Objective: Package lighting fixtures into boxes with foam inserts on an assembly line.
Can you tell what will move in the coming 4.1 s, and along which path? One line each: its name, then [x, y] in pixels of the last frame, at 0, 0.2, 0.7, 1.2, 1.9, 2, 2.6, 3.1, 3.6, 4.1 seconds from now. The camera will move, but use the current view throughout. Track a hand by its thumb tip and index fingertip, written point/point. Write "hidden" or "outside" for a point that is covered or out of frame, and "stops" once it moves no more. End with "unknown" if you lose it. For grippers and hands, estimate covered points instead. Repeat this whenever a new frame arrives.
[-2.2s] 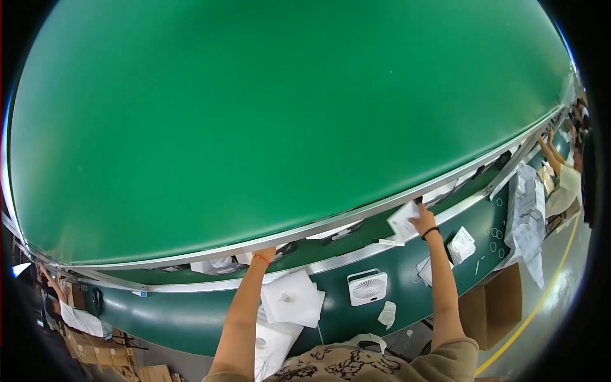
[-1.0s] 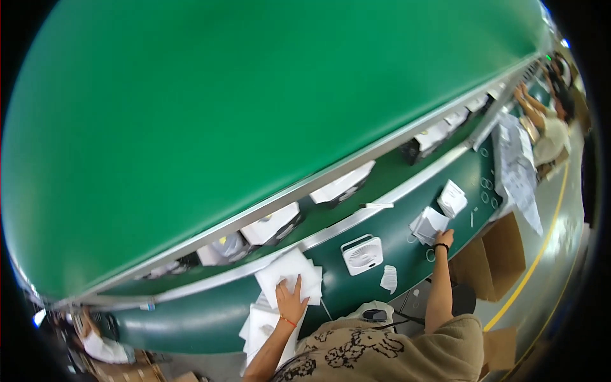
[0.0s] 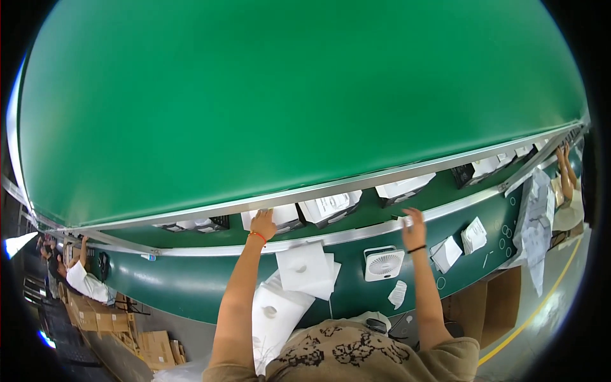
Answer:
square foam insert: [270, 217] [280, 218] [276, 222] [303, 210] [303, 210] hidden hidden hidden hidden hidden
square foam insert: [302, 267] [302, 267] [302, 267] [307, 267] [252, 239] [234, 230] [233, 218] [233, 208] [233, 208] hidden
square foam insert: hidden hidden hidden hidden [312, 273] [312, 273] [312, 273] [312, 273] [317, 268] [207, 225]
white instruction leaflet: [449, 252] [450, 251] [446, 245] [453, 239] [314, 205] [309, 201] stops
white instruction leaflet: hidden hidden hidden hidden hidden [440, 258] [447, 251] [450, 250] [319, 177] [294, 186]
left hand: [271, 223]/[270, 210] [282, 206]/[276, 197] [286, 209]/[282, 199] [311, 291]/[310, 271] [269, 265]/[258, 246] [252, 249]/[239, 231] [252, 216]/[250, 209] [269, 230]/[258, 214] [317, 284]/[316, 270] [224, 243]/[210, 230]
right hand: [404, 221]/[406, 211] [446, 251]/[462, 253] [440, 251]/[449, 254] [443, 247]/[452, 244] [330, 223]/[323, 214] [352, 228]/[347, 217] [437, 258]/[455, 262] [454, 254]/[459, 253] [303, 173]/[308, 168] [301, 227]/[299, 221]

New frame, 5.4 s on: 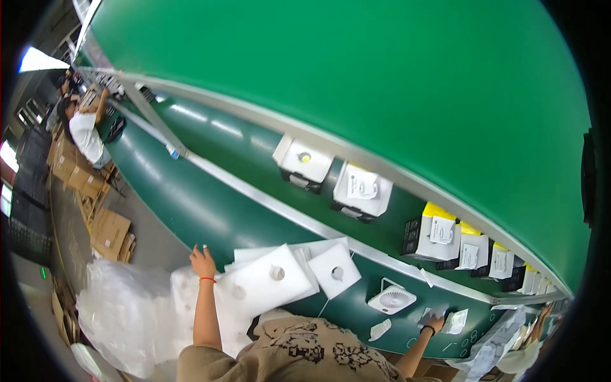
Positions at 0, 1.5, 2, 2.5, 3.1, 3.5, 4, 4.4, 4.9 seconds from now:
stack of large perforated foam sheets: hidden [211, 355] [211, 355] [211, 368] [192, 361] [183, 334] [180, 310] [152, 272] [161, 210]
clear plastic bag of foam sheets: [196, 310] [196, 310] [224, 327] [226, 336] [228, 333] [235, 339] [221, 310] stops
left hand: [208, 247]/[196, 243] [229, 335]/[224, 333] [298, 370]/[297, 369] [264, 374]/[271, 366] [267, 368]/[269, 362] outside [213, 356]/[220, 338] [186, 325]/[191, 314] [178, 263]/[185, 252]
right hand: [434, 313]/[441, 316] [230, 310]/[223, 304] [239, 347]/[243, 333] [251, 362]/[253, 347] [226, 356]/[221, 340] [194, 308]/[201, 301] [165, 271]/[177, 268] [162, 226]/[166, 210] [232, 202]/[248, 176]

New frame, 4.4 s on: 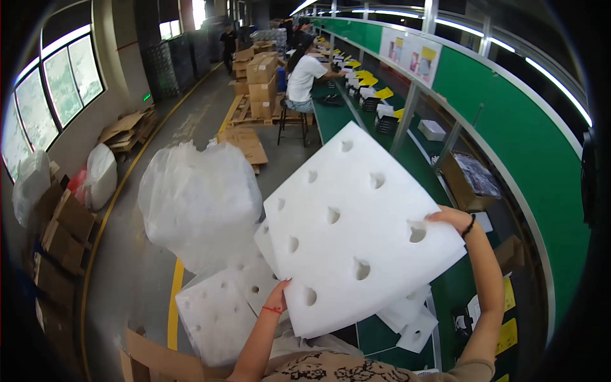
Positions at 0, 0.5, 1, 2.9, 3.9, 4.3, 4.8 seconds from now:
stack of large perforated foam sheets: [355, 229] [400, 205] [410, 228] [395, 208] [385, 216] [393, 213] [393, 213]
pile of two-hole foam strips: [406, 308] [406, 308] [406, 308] [406, 308] [406, 308] [406, 308] [386, 307]
left hand: [289, 279]/[298, 276] [352, 241]/[361, 239] [336, 250]/[342, 265] [390, 228]/[394, 215] [346, 192]/[349, 194] [398, 249]/[406, 243] [385, 300]/[399, 289]
right hand: [428, 219]/[418, 211] [445, 245]/[451, 240] [448, 247]/[455, 254] [408, 212]/[437, 213] [393, 230]/[411, 239] [440, 291]/[438, 296] [390, 333]/[376, 337]

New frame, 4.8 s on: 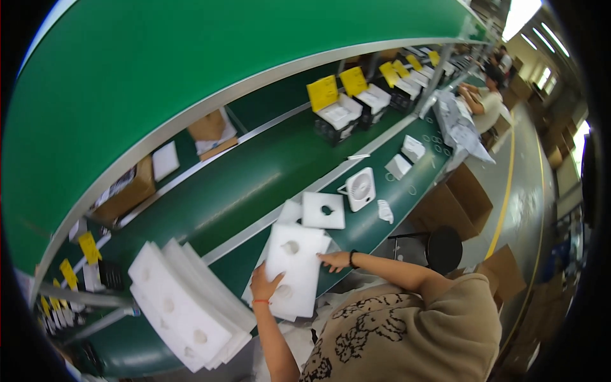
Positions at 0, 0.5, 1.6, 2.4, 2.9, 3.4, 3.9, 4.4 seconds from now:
pile of two-hole foam strips: [291, 269] [285, 273] [253, 298] stops
loose pile of leaflets: [412, 148] [412, 148] [385, 179] [358, 186] [342, 199] stops
thin pile of leaflets: [398, 166] [398, 166] [384, 211] [386, 204] [370, 191] stops
thick stack of leaflets: hidden hidden hidden hidden [464, 120] [457, 143] [458, 138] [444, 125]
left hand: [285, 274]/[265, 261] [319, 239]/[310, 233] [388, 220]/[374, 219] [359, 203]/[351, 202] [387, 193]/[373, 190] [395, 204]/[382, 202] [402, 195]/[390, 193] [413, 164]/[403, 162]
right hand: [319, 252]/[323, 257] [398, 189]/[405, 199] [385, 185]/[385, 181] [390, 210]/[397, 200] [409, 149]/[409, 142] [456, 144]/[454, 158] [454, 145]/[452, 151] [434, 152]/[424, 152]

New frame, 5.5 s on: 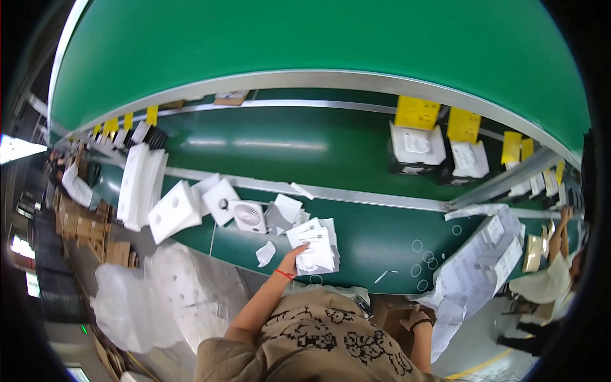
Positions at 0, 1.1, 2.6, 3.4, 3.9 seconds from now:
thick stack of leaflets: [314, 245] [213, 233] [218, 235] [220, 238] [214, 239]
left hand: [306, 246]/[312, 242] [231, 248]/[233, 250] [222, 244]/[222, 256] [226, 250]/[233, 249] [220, 254]/[220, 252]
right hand: [403, 315]/[414, 302] [237, 247]/[243, 234] [263, 309]/[268, 308] [247, 209]/[253, 202] [245, 226]/[246, 218]

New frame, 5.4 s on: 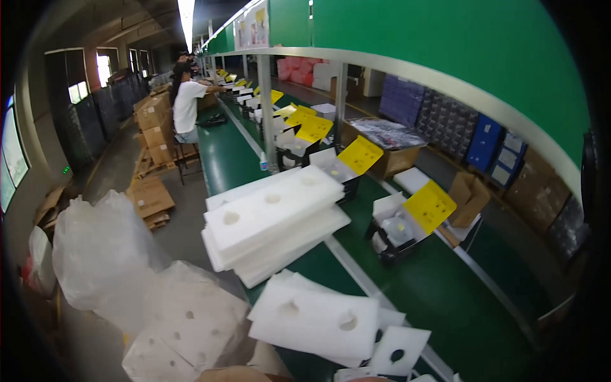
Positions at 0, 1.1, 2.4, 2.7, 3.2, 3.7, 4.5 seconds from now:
stack of large perforated foam sheets: [275, 220] [275, 220] [275, 220] [275, 220] [255, 218] [239, 206] [231, 201]
square foam insert: [398, 352] [399, 346] [419, 246] [432, 252] [433, 262] stops
left hand: [338, 352]/[339, 349] outside/[309, 381] [373, 243]/[375, 239] [200, 201]/[199, 190] [186, 234]/[202, 231] [175, 230]/[193, 224] [151, 211]/[151, 206]
right hand: outside [378, 331]/[389, 318] [427, 256]/[436, 238] [428, 255]/[432, 240] [330, 208]/[331, 218] [308, 199]/[310, 203] [336, 259]/[353, 246]

